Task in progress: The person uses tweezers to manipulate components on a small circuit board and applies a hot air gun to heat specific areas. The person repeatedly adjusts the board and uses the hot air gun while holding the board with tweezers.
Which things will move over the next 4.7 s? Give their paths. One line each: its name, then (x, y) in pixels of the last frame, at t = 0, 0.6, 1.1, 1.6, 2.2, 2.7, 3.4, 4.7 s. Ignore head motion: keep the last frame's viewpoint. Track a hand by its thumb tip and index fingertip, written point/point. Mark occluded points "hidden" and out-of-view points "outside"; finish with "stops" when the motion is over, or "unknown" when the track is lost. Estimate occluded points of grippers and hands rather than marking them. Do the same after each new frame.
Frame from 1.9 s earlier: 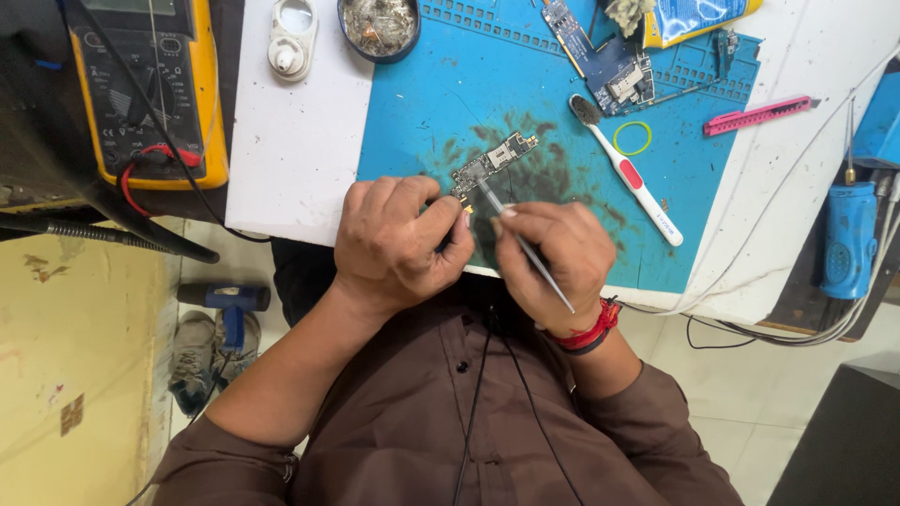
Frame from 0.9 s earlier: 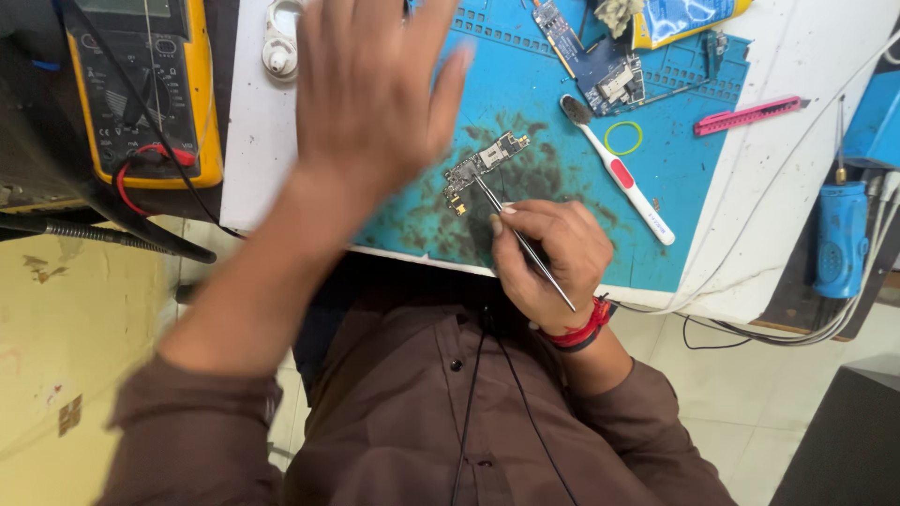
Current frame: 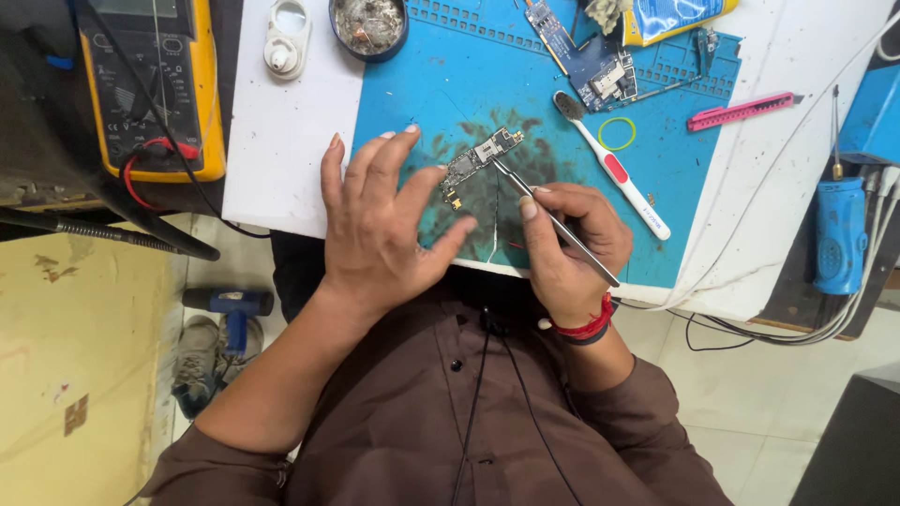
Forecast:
metal tweezers: (555, 224) (566, 218) (559, 230) (560, 220) (534, 240) (564, 229) (534, 217) (515, 223)
left hand: (465, 219)/(434, 171) (471, 203)/(462, 167) (469, 211)/(463, 199) (441, 188)/(454, 162) (433, 185)/(444, 161) (449, 183)/(444, 154) (446, 187)/(443, 168) (438, 187)/(440, 168)
right hand: (530, 200)/(542, 192) (541, 204)/(548, 193) (534, 224)/(539, 211) (528, 211)/(539, 194) (504, 227)/(512, 219) (538, 217)/(548, 206) (505, 201)/(516, 195) (493, 208)/(498, 196)

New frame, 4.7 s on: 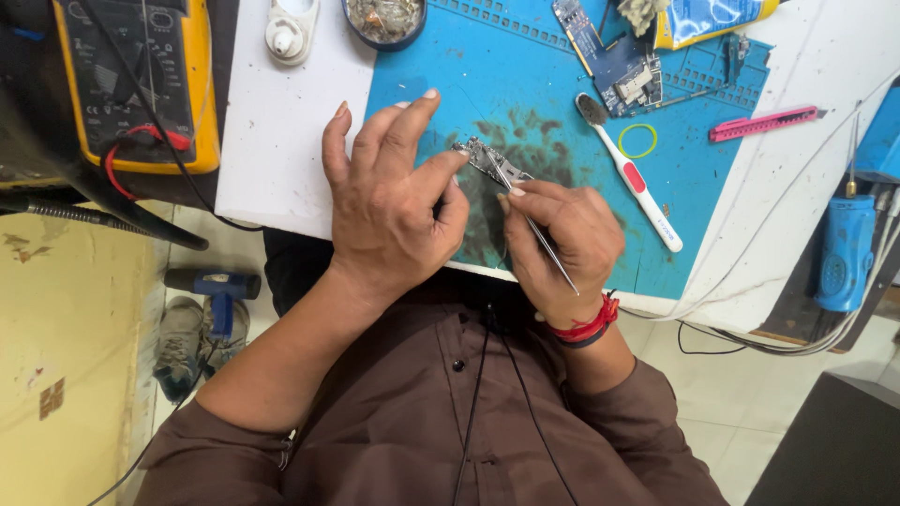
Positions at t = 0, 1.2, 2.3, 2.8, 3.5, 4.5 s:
metal tweezers: (532, 222) (533, 233) (529, 244) (524, 232) (519, 234) (511, 239)
right hand: (508, 205)/(517, 193) (511, 216)/(518, 209) (508, 223)/(515, 216) (504, 214)/(509, 206) (501, 217)/(507, 201) (495, 223)/(495, 208)

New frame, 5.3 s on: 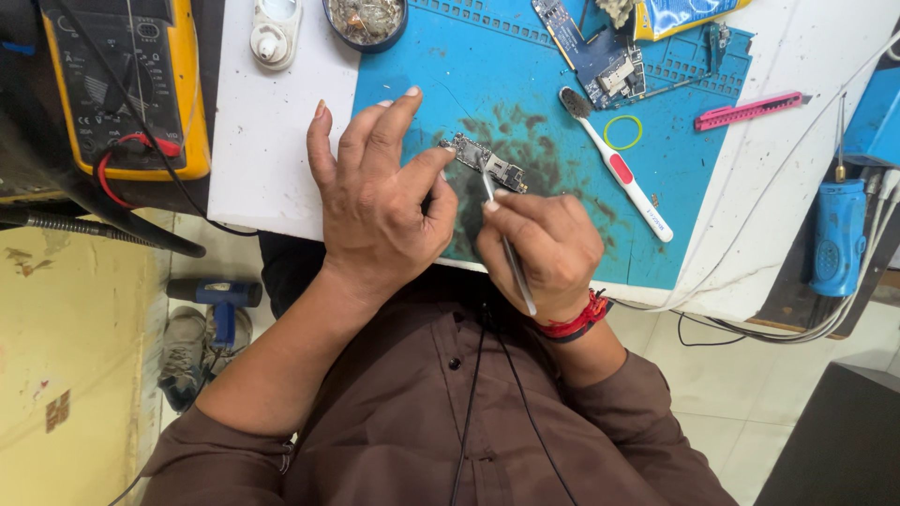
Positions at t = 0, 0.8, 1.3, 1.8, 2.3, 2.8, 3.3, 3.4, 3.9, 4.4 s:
metal tweezers: (506, 239) (506, 236) (549, 247) (568, 216) (563, 214) (560, 220) (547, 221) (541, 229) (532, 229) (530, 231)
left hand: (441, 177)/(444, 159) (440, 176)/(443, 158) (444, 176)/(442, 158) (473, 184)/(459, 159) (470, 193)/(457, 162) (469, 181)/(469, 165) (439, 153)/(455, 128) (441, 154)/(452, 129) (445, 156)/(450, 133) (442, 194)/(443, 168)
right hand: (490, 217)/(492, 207) (492, 213)/(496, 204) (522, 209)/(533, 209) (544, 194)/(558, 187) (537, 197)/(549, 187) (533, 205)/(544, 198) (513, 210)/(523, 199) (507, 215)/(518, 206) (502, 214)/(511, 206) (506, 216)/(512, 211)

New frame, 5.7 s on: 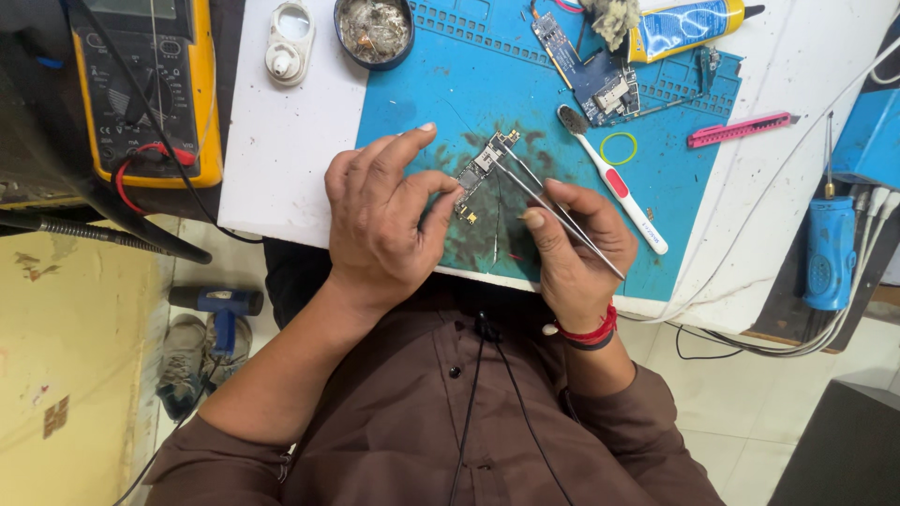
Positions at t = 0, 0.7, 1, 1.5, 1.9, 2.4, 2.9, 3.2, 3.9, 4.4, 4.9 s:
metal tweezers: (560, 215) (548, 227) (546, 228) (540, 227) (529, 230) (529, 226) (528, 228) (523, 235) (538, 231) (535, 236) (537, 229)
left hand: (459, 196)/(446, 185) (462, 202)/(448, 194) (462, 204)/(448, 194) (479, 217)/(449, 193) (469, 209)/(449, 201) (461, 211)/(446, 204) stops
right hand: (534, 214)/(554, 188) (514, 219)/(522, 202) (513, 220)/(518, 203) (509, 212)/(520, 196) (501, 213)/(509, 199) (502, 212)/(510, 199) (501, 214)/(509, 198) (492, 223)/(502, 209) (510, 219)/(517, 203) (506, 223)/(513, 210) (508, 217)/(517, 202)

